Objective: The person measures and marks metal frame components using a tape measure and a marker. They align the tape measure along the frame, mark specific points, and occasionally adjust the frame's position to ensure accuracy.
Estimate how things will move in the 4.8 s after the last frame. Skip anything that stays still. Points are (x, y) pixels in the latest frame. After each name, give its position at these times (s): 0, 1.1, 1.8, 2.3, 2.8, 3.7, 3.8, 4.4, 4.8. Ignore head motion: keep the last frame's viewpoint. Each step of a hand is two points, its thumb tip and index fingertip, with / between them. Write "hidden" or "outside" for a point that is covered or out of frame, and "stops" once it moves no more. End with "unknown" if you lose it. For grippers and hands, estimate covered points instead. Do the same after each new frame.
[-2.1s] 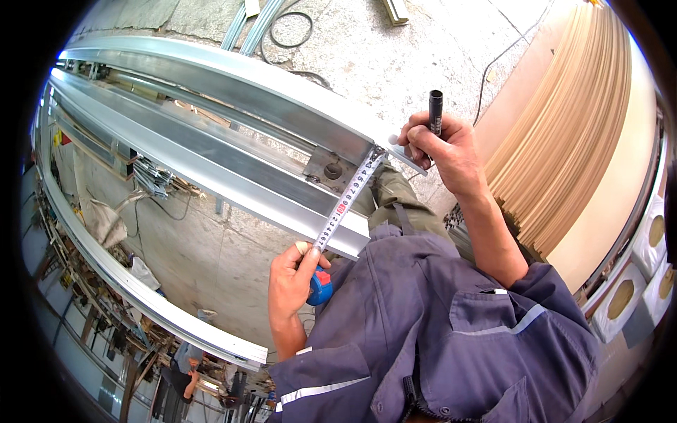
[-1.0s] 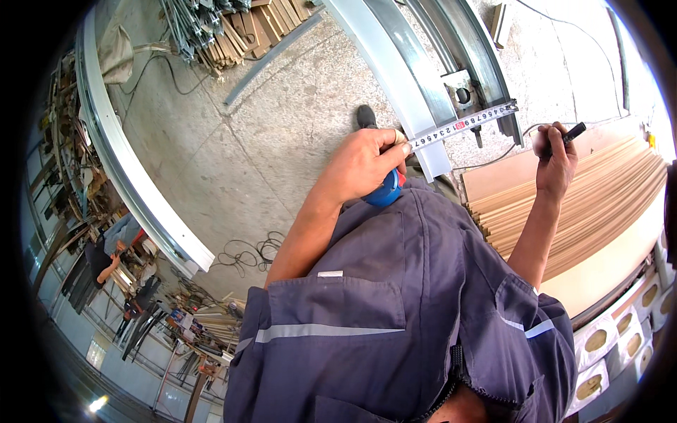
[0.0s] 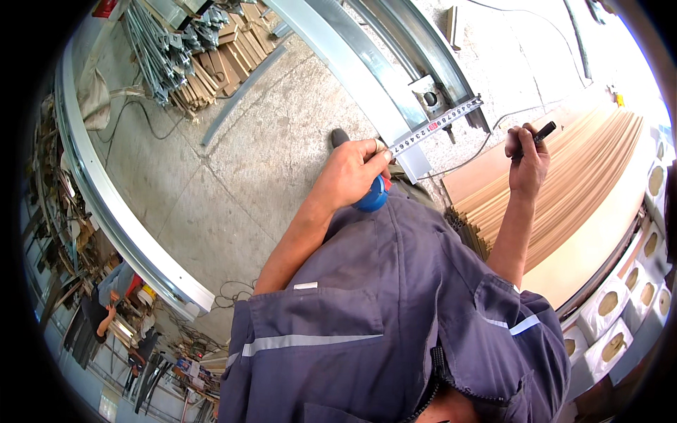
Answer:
blue and red tape measure: (372, 194) (330, 173) (326, 170) (324, 169) (322, 166) stops
black marker pen: (534, 140) (435, 104) (433, 106) (433, 107) (435, 105) (439, 107) (439, 107) (448, 115) (453, 134)
left hand: (389, 155)/(387, 170) (328, 131)/(338, 133) (326, 129)/(337, 130) (325, 127)/(336, 130) (324, 124)/(335, 128) (323, 127)/(334, 134) (323, 126)/(334, 133) (322, 126)/(332, 128) (318, 122)/(331, 126)
right hand: (524, 129)/(522, 123) (415, 100)/(415, 93) (412, 101)/(412, 95) (410, 100)/(411, 98) (413, 96)/(414, 93) (418, 96)/(418, 95) (418, 97)/(417, 96) (432, 100)/(423, 104) (442, 120)/(430, 122)

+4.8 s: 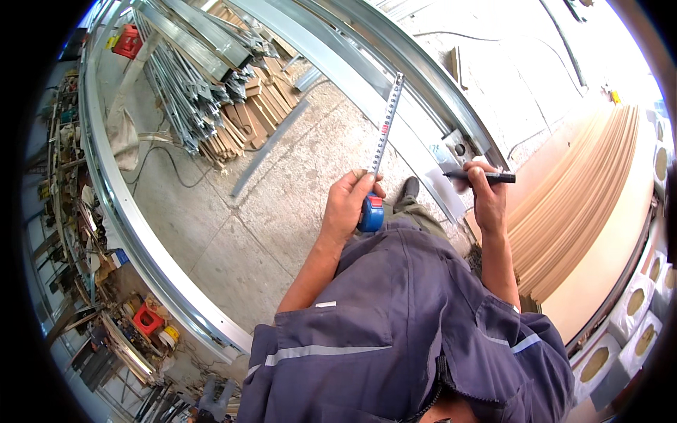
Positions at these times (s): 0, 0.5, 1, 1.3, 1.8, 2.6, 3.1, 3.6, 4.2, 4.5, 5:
blue and red tape measure: (371, 213) (366, 214) (385, 264) hidden hidden (392, 250) (383, 252) (394, 242) (395, 247) (392, 248) (412, 260)
black marker pen: (480, 177) (473, 172) (500, 185) (498, 190) (490, 190) (465, 209) (449, 192) (448, 182) (452, 181) (444, 176) (450, 184)
left hand: (369, 176)/(379, 178) (363, 179)/(375, 183) (407, 234)/(409, 227) (438, 421)/(462, 402) outside/(450, 419) (404, 215)/(410, 201) (395, 206)/(405, 228) (402, 203)/(402, 211) (410, 201)/(409, 214) (400, 206)/(404, 210) (409, 221)/(418, 227)
right hand: (471, 166)/(461, 169) (464, 163)/(454, 161) (493, 174)/(483, 171) (490, 180)/(482, 176) (482, 180)/(473, 177) (448, 208)/(436, 197) (433, 195)/(424, 188) (432, 176)/(419, 184) (454, 171)/(431, 173) (448, 164)/(431, 162) (440, 189)/(428, 185)

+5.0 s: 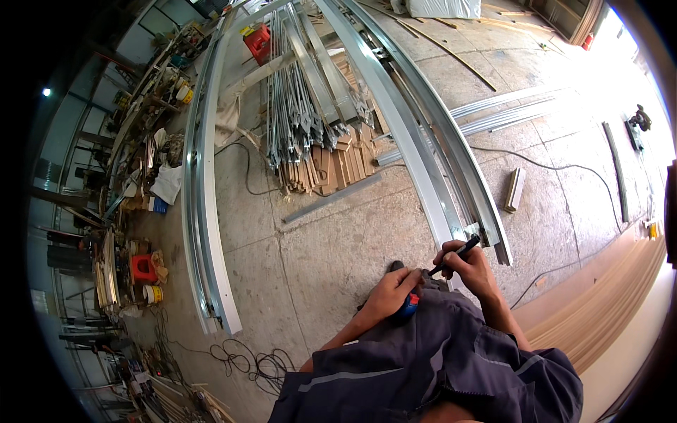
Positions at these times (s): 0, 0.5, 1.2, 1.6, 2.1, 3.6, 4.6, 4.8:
blue and red tape measure: (408, 306) (430, 305) (398, 313) (338, 322) (289, 326) (245, 323) (245, 406) (255, 400)
black marker pen: (455, 255) (473, 270) (440, 280) (379, 293) (308, 294) (249, 275) (213, 363) (203, 373)
left hand: (418, 273)/(422, 284) (448, 310)/(438, 293) (413, 311)/(410, 306) (347, 321)/(351, 316) (289, 320)/(296, 319) (242, 314)/(250, 312) (251, 402)/(249, 394) (262, 402)/(258, 392)
right hand: (447, 255)/(440, 252) (463, 274)/(460, 268) (430, 288)/(427, 280) (371, 300)/(369, 294) (302, 305)/(304, 296) (246, 281)/(252, 283) (222, 370)/(222, 383) (210, 382)/(210, 392)

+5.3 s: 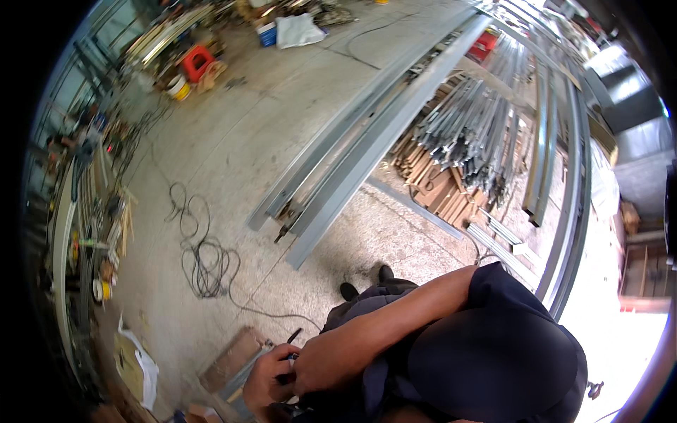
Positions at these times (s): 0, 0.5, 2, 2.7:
blue and red tape measure: (288, 366) (283, 319) (343, 283) (321, 297)
left hand: (303, 388)/(306, 368) (305, 352)/(308, 334) (339, 258)/(354, 272) (342, 302)/(343, 292)
right hand: (327, 395)/(312, 389) (408, 299)/(376, 278) (411, 235)/(401, 243) (402, 246)/(389, 249)

